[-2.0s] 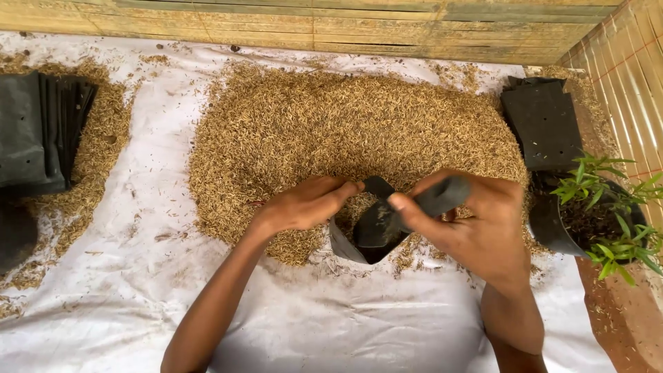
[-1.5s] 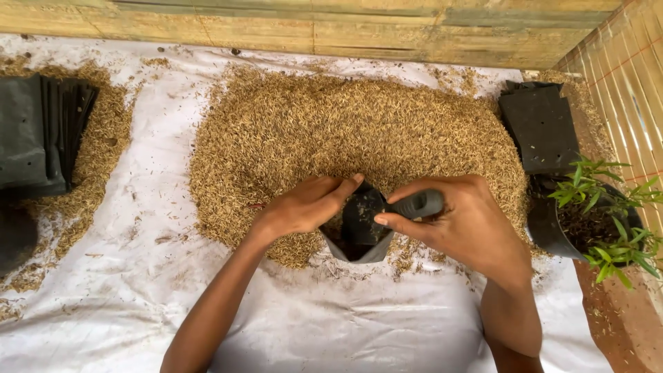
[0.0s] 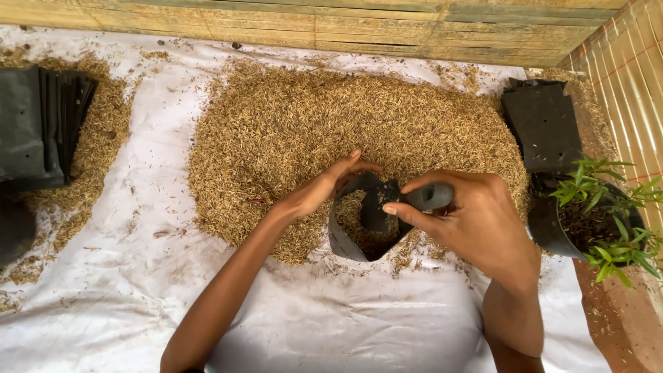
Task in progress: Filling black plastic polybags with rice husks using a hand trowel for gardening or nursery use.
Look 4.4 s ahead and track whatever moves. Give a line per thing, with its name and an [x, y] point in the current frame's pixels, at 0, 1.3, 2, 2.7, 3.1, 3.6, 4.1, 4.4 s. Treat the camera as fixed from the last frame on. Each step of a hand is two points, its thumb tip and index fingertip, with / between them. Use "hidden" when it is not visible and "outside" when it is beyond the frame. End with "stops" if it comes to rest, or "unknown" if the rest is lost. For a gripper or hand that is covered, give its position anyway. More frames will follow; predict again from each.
black hand trowel: [399, 202] [394, 203] [406, 212] [412, 215] [407, 217] [409, 219] [402, 216] [422, 210]
left hand: [352, 155]/[383, 169] [359, 192]/[369, 177] [352, 209]/[375, 184] [358, 203]/[347, 215] [364, 196]/[379, 193] [355, 201]/[378, 184] [356, 206]/[379, 178] [357, 203]/[381, 177]
right hand: [396, 213]/[410, 184] [393, 185]/[402, 199] [407, 195]/[419, 206] [410, 205]/[417, 200] [406, 200]/[417, 202] [406, 213]/[419, 201] [401, 215]/[408, 204] [421, 192]/[428, 194]

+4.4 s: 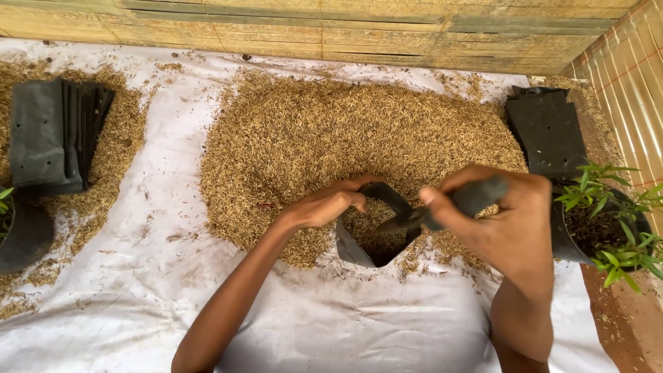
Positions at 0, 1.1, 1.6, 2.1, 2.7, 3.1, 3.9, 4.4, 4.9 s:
black hand trowel: [430, 212] [413, 216] [398, 213] [403, 212] [402, 216] [407, 222] [545, 175] [474, 167] [455, 169]
left hand: [364, 206]/[387, 182] [367, 165]/[389, 179] [371, 166]/[392, 185] [371, 168]/[388, 187] [370, 169]/[390, 185] [375, 170]/[387, 183] [375, 173]/[388, 179] [378, 170]/[382, 171] [374, 170]/[381, 170]
right hand: [429, 195]/[436, 197] [407, 197]/[418, 207] [385, 205]/[400, 206] [396, 200]/[407, 200] [392, 217]/[399, 211] [393, 219]/[404, 216] [577, 155]/[578, 166] [484, 140]/[485, 145] [476, 142]/[478, 144]

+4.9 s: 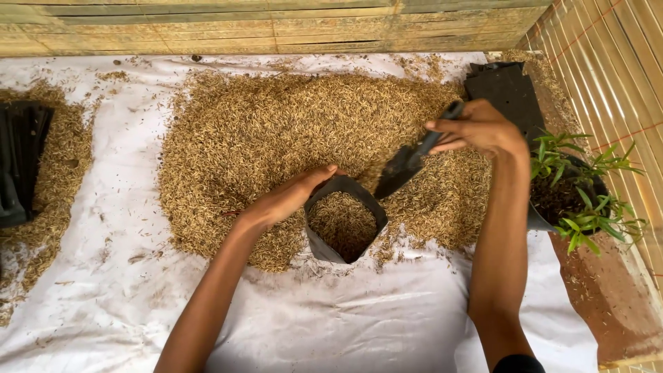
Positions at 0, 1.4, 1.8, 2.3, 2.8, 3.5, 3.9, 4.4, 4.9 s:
black hand trowel: [418, 153] [377, 131] [410, 133] [397, 165] [382, 180] [382, 192] [386, 196] [393, 189] [360, 192]
left hand: [331, 166]/[341, 163] [310, 206]/[307, 220] [333, 195]/[310, 230] [316, 203]/[297, 233] [313, 202]/[307, 229] [319, 196]/[295, 229] [320, 195]/[295, 228] [317, 200]/[304, 230] [330, 185]/[341, 188]
right hand: [435, 125]/[439, 126] [409, 107]/[401, 104] [446, 97]/[440, 97] [421, 129]/[412, 124] [402, 155]/[388, 142] [404, 199]/[388, 172] [398, 207]/[394, 181] [396, 189]/[405, 167] [376, 191]/[366, 180]

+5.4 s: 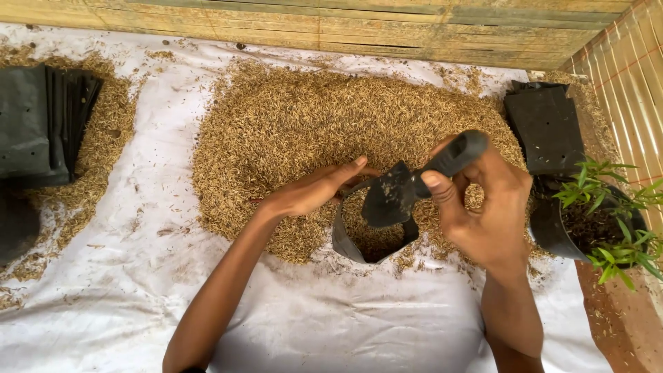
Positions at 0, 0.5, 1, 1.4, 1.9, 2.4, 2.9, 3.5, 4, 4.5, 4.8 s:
black hand trowel: [416, 184] [384, 184] [399, 195] [409, 196] [397, 195] [409, 189] [408, 188] [407, 186] [395, 188] [415, 192] [405, 195]
left hand: [361, 162]/[384, 170] [361, 162]/[378, 171] [364, 170]/[378, 175] [354, 189]/[342, 213] [356, 189]/[347, 213] [354, 189]/[365, 189] [353, 183]/[356, 201] [355, 183]/[364, 186] [354, 191]/[361, 202] [352, 205]/[366, 185] [372, 180]/[387, 176]
right hand: [421, 172]/[434, 156] [392, 180]/[393, 171] [403, 194]/[412, 185] [413, 188]/[420, 179] [398, 209]/[405, 188] [414, 190]/[425, 178] [414, 186]/[417, 176] [413, 183]/[419, 170] [399, 189]/[398, 185] [417, 187]/[426, 171] [407, 196]/[418, 180]

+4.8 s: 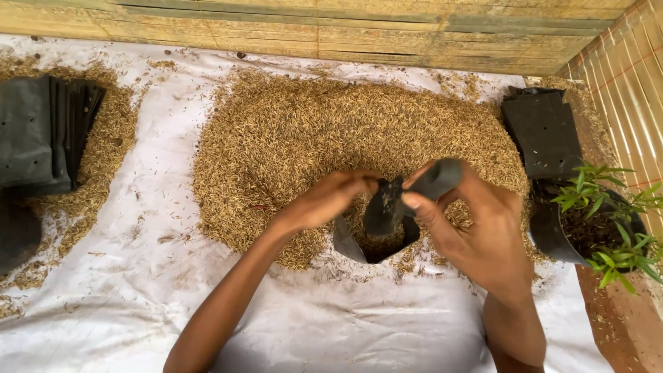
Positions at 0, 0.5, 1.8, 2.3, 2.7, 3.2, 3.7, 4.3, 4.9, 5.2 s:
black hand trowel: [404, 200] [399, 206] [413, 211] [506, 150] [439, 155] [387, 155] [396, 141] [414, 180] [409, 186] [416, 183]
left hand: [371, 186]/[387, 181] [365, 172]/[375, 169] [364, 171]/[396, 182] [331, 161]/[368, 167] [312, 156]/[343, 159] [319, 167]/[341, 153] [310, 157]/[323, 122] [324, 156]/[370, 153] [328, 156]/[376, 160] [335, 157]/[380, 164]
right hand: [406, 201]/[416, 186] [400, 221]/[406, 191] [414, 221]/[424, 207] [534, 133]/[556, 124] [454, 143]/[456, 132] [404, 143]/[403, 130] [430, 127]/[428, 118] [441, 155]/[435, 142] [426, 173]/[421, 154] [431, 176]/[434, 152]

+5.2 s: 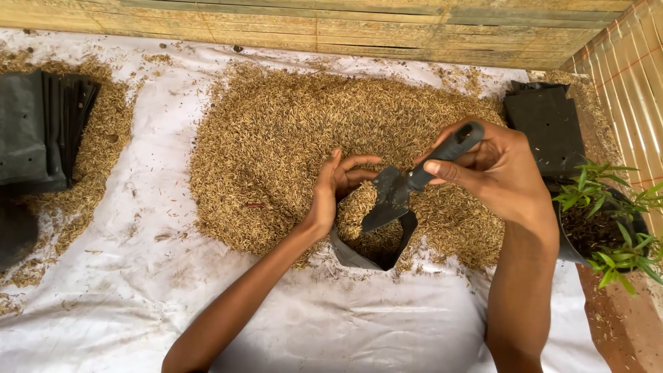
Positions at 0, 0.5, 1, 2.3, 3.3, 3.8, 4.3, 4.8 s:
black hand trowel: [416, 179] [457, 181] [436, 193] [399, 195] [380, 215] [398, 214] [393, 219] [411, 226]
left hand: [334, 153]/[380, 159] [338, 151]/[386, 164] [340, 149]/[384, 168] [342, 148]/[393, 168] [349, 154]/[397, 168] [349, 156]/[394, 178] [351, 163]/[396, 174] [351, 162]/[397, 175]
right hand: [432, 173]/[435, 148] [480, 169]/[498, 150] [446, 183]/[461, 168] [408, 194]/[413, 188] [382, 219]/[385, 215] [401, 205]/[403, 197] [388, 220]/[396, 216] [409, 221]/[415, 213]

